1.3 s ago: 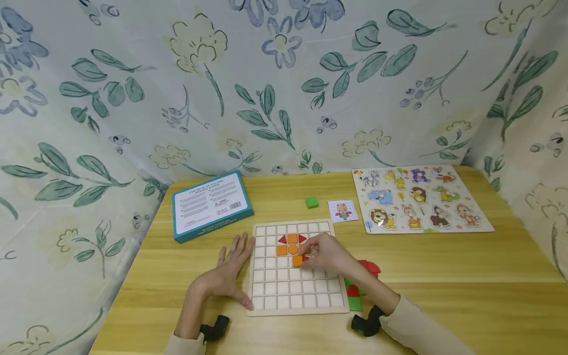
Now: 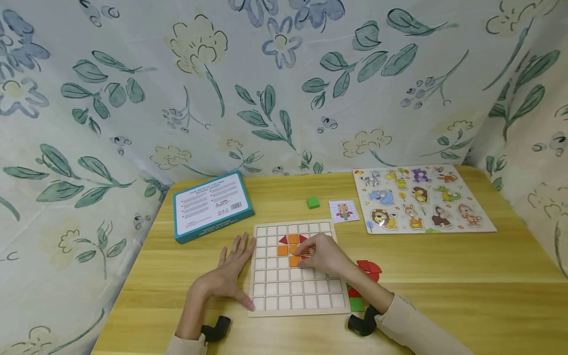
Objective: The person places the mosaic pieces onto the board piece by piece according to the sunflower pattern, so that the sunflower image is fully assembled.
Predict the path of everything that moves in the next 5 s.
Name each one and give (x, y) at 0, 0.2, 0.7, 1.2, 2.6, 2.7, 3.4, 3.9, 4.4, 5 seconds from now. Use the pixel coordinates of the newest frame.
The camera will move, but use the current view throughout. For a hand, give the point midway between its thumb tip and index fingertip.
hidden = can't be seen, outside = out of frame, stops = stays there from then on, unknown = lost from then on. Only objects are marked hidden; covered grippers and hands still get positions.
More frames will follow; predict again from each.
red triangle tile: hidden hidden hidden (359, 268) (356, 265) (356, 265) (356, 264) (355, 259) (354, 257) (323, 253)
right hand: (300, 263) (298, 263) (329, 249) (361, 266) (357, 260) (356, 261) (353, 260) (358, 259) (359, 257) (329, 254)

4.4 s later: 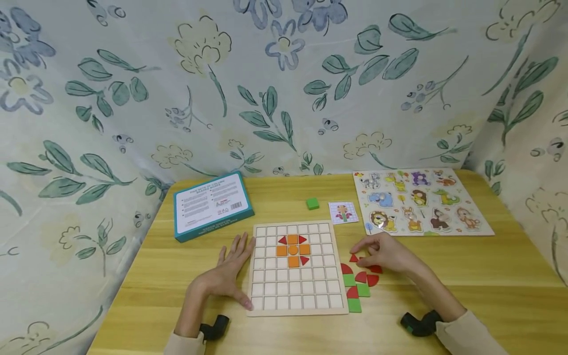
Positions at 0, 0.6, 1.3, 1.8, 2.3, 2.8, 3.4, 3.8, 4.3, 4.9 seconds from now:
red triangle tile: (353, 258) (322, 254) (284, 262) stops
green square tile: (349, 280) (349, 280) (349, 280) (349, 280) (349, 280) (349, 280) (349, 279) (355, 267) (353, 262) (350, 264)
red quarter-circle tile: (346, 269) (346, 269) (346, 269) (346, 269) (346, 269) (346, 269) (346, 269) (350, 256) stops
right hand: (358, 259) (328, 255) (289, 265) (288, 265) (289, 264) (315, 250) (355, 275) (361, 266) stops

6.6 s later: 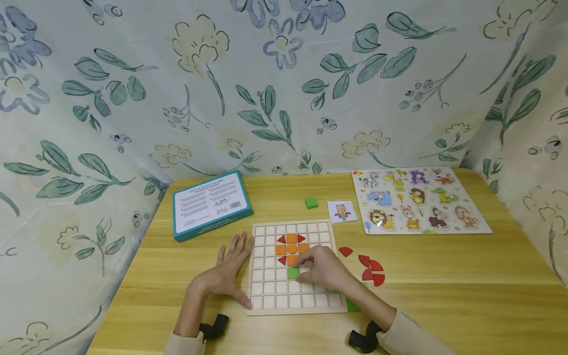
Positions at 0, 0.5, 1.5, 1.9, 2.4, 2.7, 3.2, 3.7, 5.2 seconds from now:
red quarter-circle tile: (345, 251) (345, 251) (344, 252) (346, 251) (323, 261) (310, 270) stops
right hand: (299, 276) (301, 273) (347, 255) (351, 253) (329, 263) (313, 274) (312, 275) (310, 275) (370, 260)

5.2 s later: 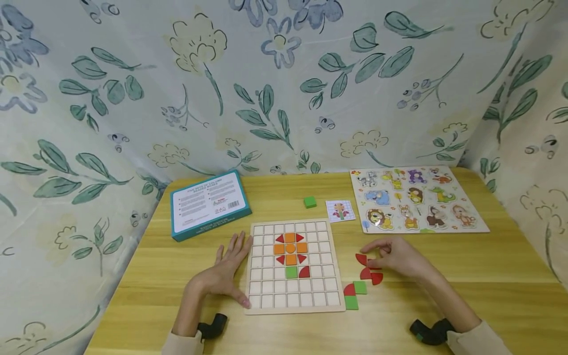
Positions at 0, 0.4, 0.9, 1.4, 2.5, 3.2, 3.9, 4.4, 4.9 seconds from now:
red quarter-circle tile: (375, 266) (374, 266) (373, 264) (373, 259) (375, 257) (374, 255) (362, 255) (361, 254) (318, 268)
right hand: (368, 259) (366, 260) (377, 263) (376, 258) (381, 259) (377, 256) (366, 258) (363, 257) (322, 272)

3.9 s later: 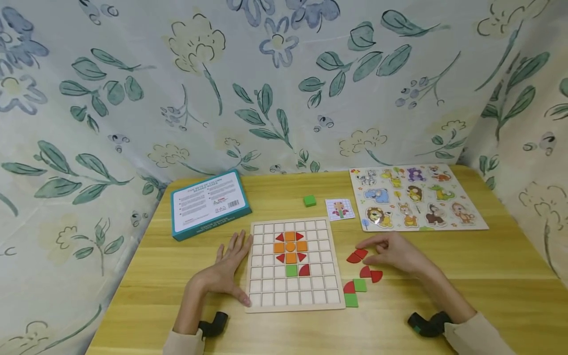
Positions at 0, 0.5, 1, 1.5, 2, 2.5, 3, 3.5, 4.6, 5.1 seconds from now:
red quarter-circle tile: (361, 253) (360, 252) (318, 266) stops
red quarter-circle tile: (353, 258) (352, 259) (352, 259) (352, 259) (352, 259) (352, 259) (352, 259) (352, 259) (350, 260) (338, 260)
right hand: (365, 256) (363, 255) (321, 270) (320, 274) (318, 273) (318, 272) (325, 264) (361, 261) (360, 262) (347, 264)

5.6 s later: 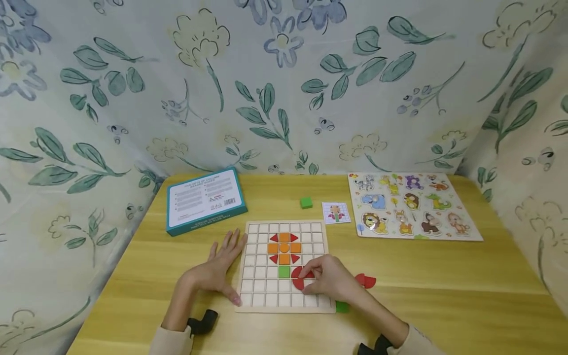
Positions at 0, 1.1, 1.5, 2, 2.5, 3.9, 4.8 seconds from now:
green square tile: (350, 289) (350, 289) (350, 289) (350, 289) (350, 289) (323, 271) (286, 284)
right hand: (304, 287) (302, 289) (300, 287) (334, 276) (350, 284) (328, 274) (291, 287)

